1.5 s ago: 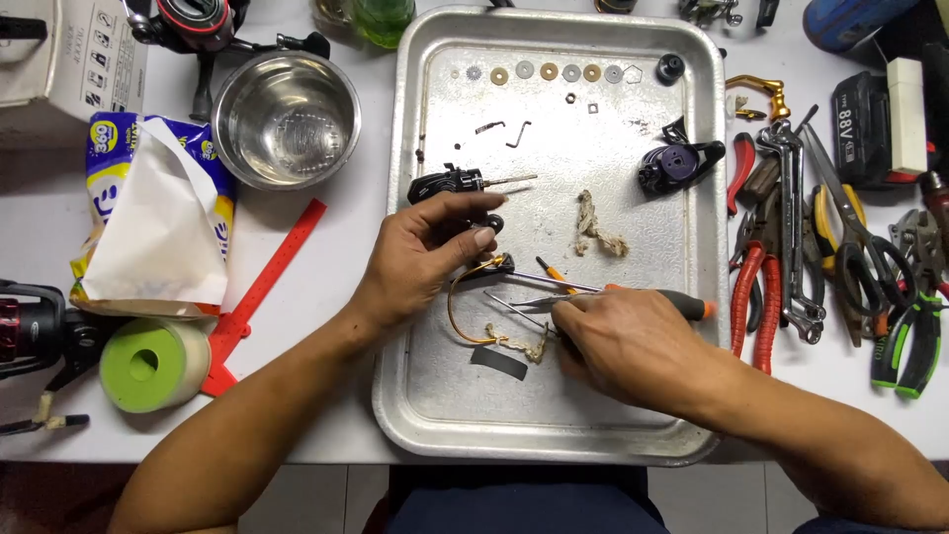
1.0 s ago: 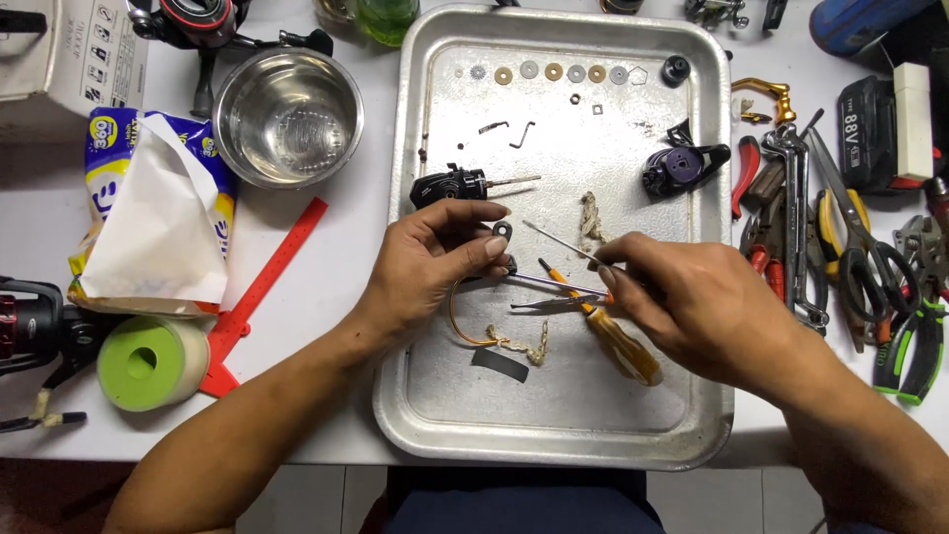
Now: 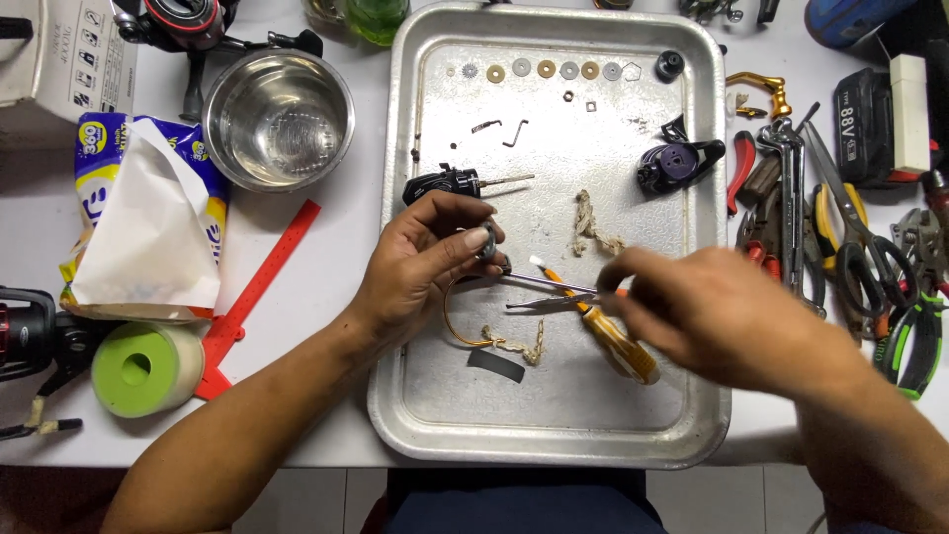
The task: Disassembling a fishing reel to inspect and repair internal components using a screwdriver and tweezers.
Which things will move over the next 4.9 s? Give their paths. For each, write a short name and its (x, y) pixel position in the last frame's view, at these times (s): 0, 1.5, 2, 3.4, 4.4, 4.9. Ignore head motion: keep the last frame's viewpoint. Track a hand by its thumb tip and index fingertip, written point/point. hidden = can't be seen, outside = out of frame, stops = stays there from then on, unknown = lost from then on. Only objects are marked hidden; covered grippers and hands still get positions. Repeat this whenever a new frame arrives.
thin red-handled screwdriver: (620, 292) (581, 380) stops
yellow-orange screwdriver: (601, 323) (560, 326) (520, 293) (584, 283) (566, 277) (562, 296)
left hand: (478, 238)/(486, 214) (543, 338)/(515, 319) (515, 300)/(493, 293) (512, 296)/(502, 295) (510, 280)/(511, 276) (519, 301)/(519, 297)
right hand: (608, 312)/(604, 289) (581, 358)/(578, 325) (555, 301)/(550, 301) (544, 301)/(543, 281) (597, 289)/(557, 228) (570, 311)/(570, 296)

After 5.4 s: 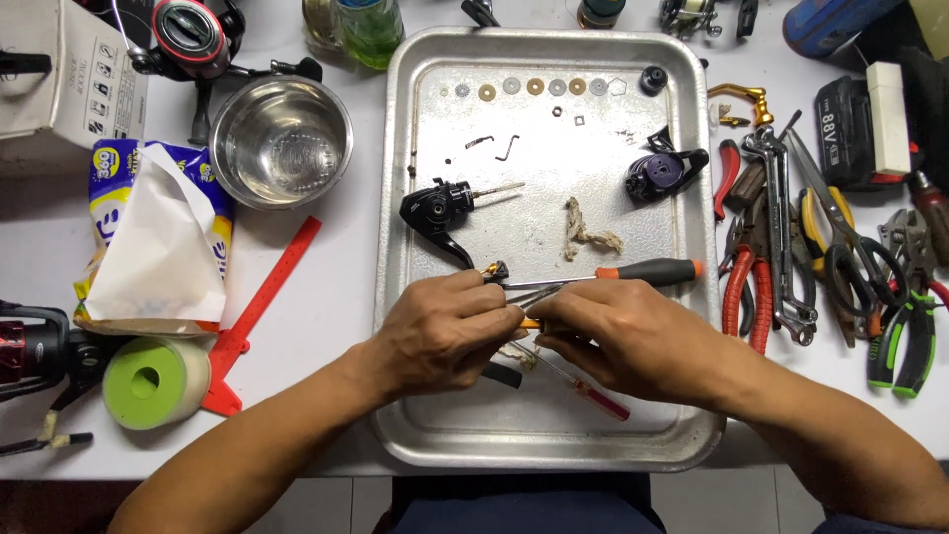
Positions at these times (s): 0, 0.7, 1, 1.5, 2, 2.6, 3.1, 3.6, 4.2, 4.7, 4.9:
small dark grey reel part: hidden (474, 276) (500, 297) (519, 301) (504, 276) (487, 264) (490, 273) (481, 286) (476, 285) (489, 281) (492, 282)
yellow-orange screwdriver: (534, 323) (582, 267) (547, 292) (572, 264) (565, 255) (525, 276) (513, 275) (506, 281) stops
left hand: (521, 326)/(526, 325) (468, 312)/(497, 210) (475, 352)/(504, 207) (506, 313)/(530, 251) (490, 267)/(515, 248) (473, 256)/(491, 238) (476, 266)/(490, 246) (474, 275)/(483, 274) (467, 272)/(482, 268) (478, 278)/(484, 261) (481, 279)/(485, 263)
right hand: (542, 338)/(537, 326) (555, 296)/(547, 281) (523, 321)/(519, 281) (533, 308)/(510, 293) (561, 279)/(535, 245) (557, 335)/(522, 261) (564, 330)/(522, 269) (571, 327)/(520, 283) (574, 329)/(524, 281) (569, 346)/(525, 279) (564, 347)/(524, 275)

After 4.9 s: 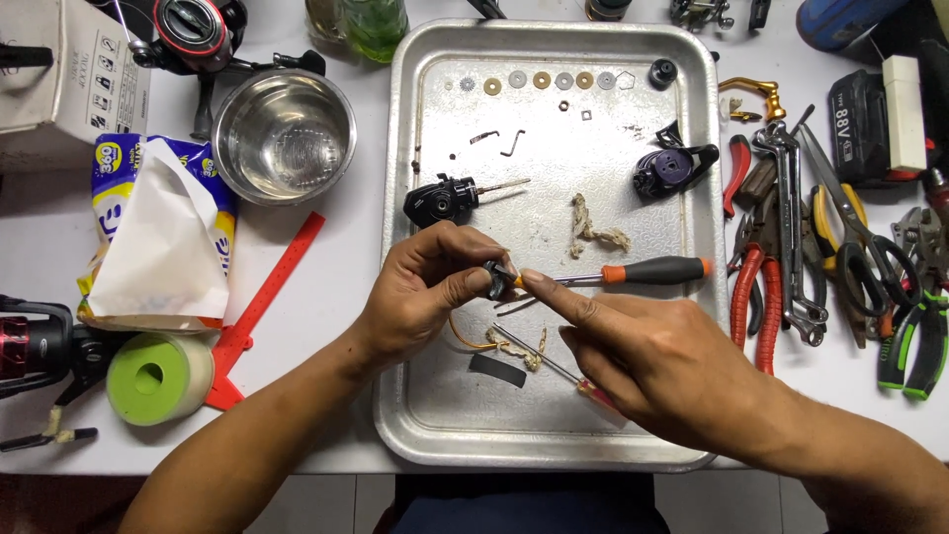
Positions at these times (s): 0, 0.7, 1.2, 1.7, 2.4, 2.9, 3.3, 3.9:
small dark grey reel part: (497, 280) (494, 276) (490, 278) (485, 281) (489, 277) (480, 293) stops
left hand: (485, 278)/(490, 261) (477, 270)/(486, 255) (476, 272)/(484, 260) (475, 274)/(483, 264) (474, 275)/(476, 259) (473, 282)/(483, 275) (472, 282)/(484, 272) (470, 285)/(477, 278)
right hand: (570, 347)/(529, 274) (569, 330)/(524, 270) (567, 326)/(523, 271) (567, 323)/(521, 277) (566, 333)/(522, 273) (569, 321)/(519, 284) (569, 332)/(522, 282) (574, 321)/(522, 286)

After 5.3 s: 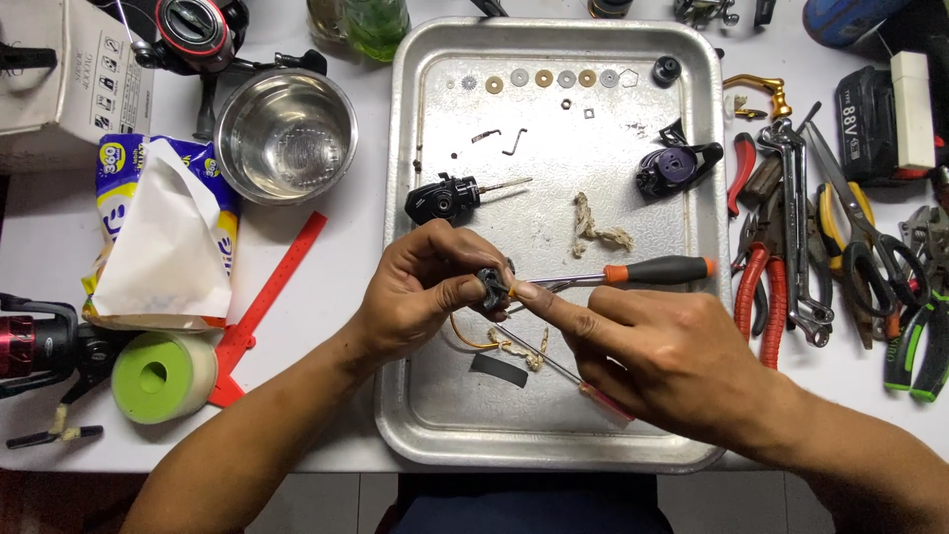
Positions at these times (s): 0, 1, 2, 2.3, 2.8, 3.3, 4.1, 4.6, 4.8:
small dark grey reel part: (492, 289) (485, 286) (492, 295) (485, 286) (487, 291) (485, 288) (488, 290) (485, 279) (484, 267)
left hand: (478, 289)/(480, 265) (481, 298)/(472, 289) (483, 309)/(476, 296) (481, 301)/(472, 293) (474, 298)/(470, 284) (480, 302)/(472, 288) (478, 300)/(471, 287) (477, 287)/(477, 279) (480, 280)/(471, 262)
right hand: (578, 345)/(525, 292) (545, 362)/(513, 300) (571, 360)/(523, 303) (546, 358)/(511, 297) (559, 353)/(516, 298) (550, 359)/(513, 300) (558, 355)/(516, 299) (538, 346)/(507, 286) (540, 340)/(510, 275)

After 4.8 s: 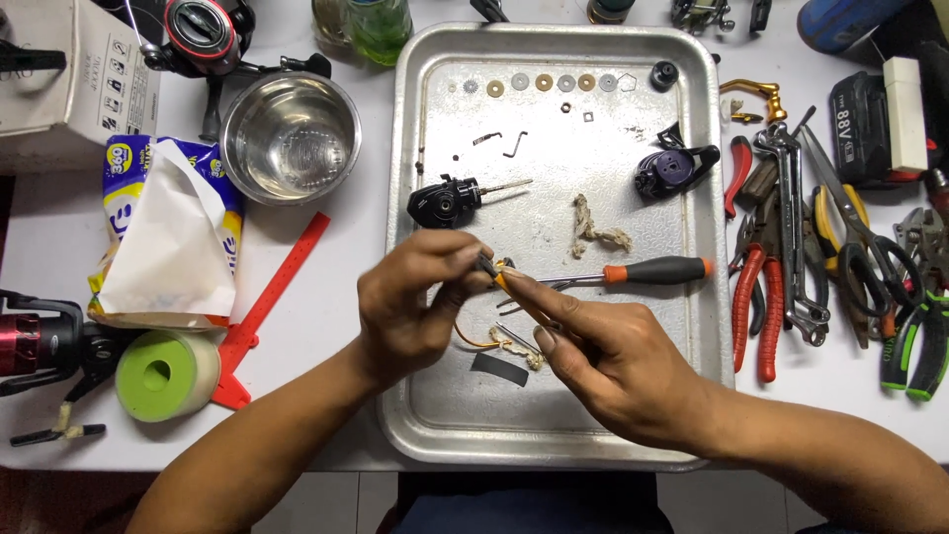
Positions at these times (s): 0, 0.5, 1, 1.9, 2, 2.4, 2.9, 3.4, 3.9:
small dark grey reel part: (486, 266) (482, 270) (481, 282) (488, 279) (485, 280) (481, 280) (478, 291) (489, 282) (483, 286)
right hand: (541, 338)/(511, 274) (555, 335)/(519, 273) (554, 333)/(520, 275) (558, 336)/(518, 273) (562, 334)/(519, 273) (564, 323)/(517, 274) stops

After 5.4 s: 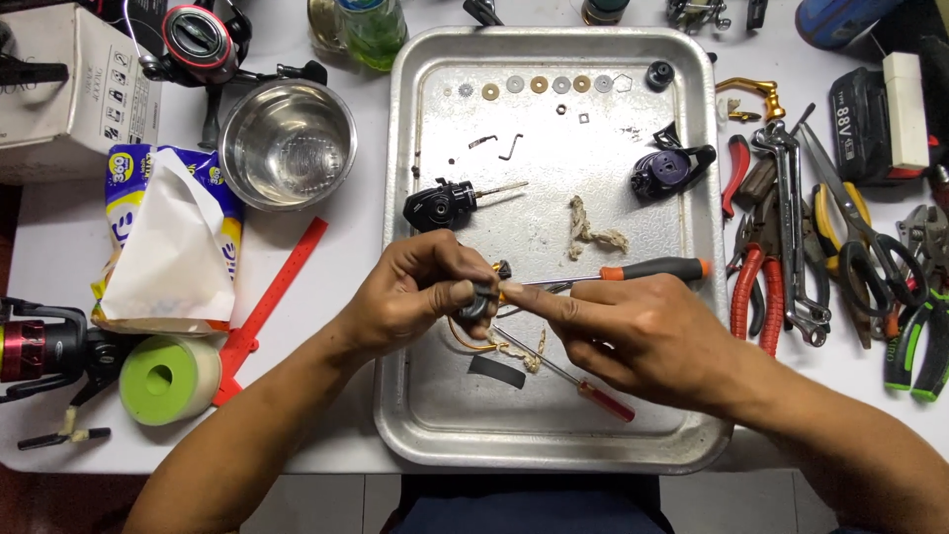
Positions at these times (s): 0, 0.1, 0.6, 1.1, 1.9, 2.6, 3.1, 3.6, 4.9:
small dark grey reel part: (474, 303) (472, 314) (476, 290) (483, 298) (482, 286) (486, 290) (480, 280) stops
left hand: (469, 291)/(470, 287) (471, 301)/(464, 302) (459, 286)/(456, 269) (470, 296)/(466, 283) (477, 296)/(470, 290) (479, 298)/(464, 294) (453, 304)/(474, 283) (462, 273)/(461, 258) (462, 276)/(461, 268)
right hand: (566, 333)/(512, 290) (568, 337)/(511, 303) (570, 330)/(512, 289) (574, 349)/(514, 300) (548, 360)/(505, 295) (560, 359)/(512, 297) (540, 349)/(504, 291) (553, 333)/(509, 277) (565, 325)/(511, 275)

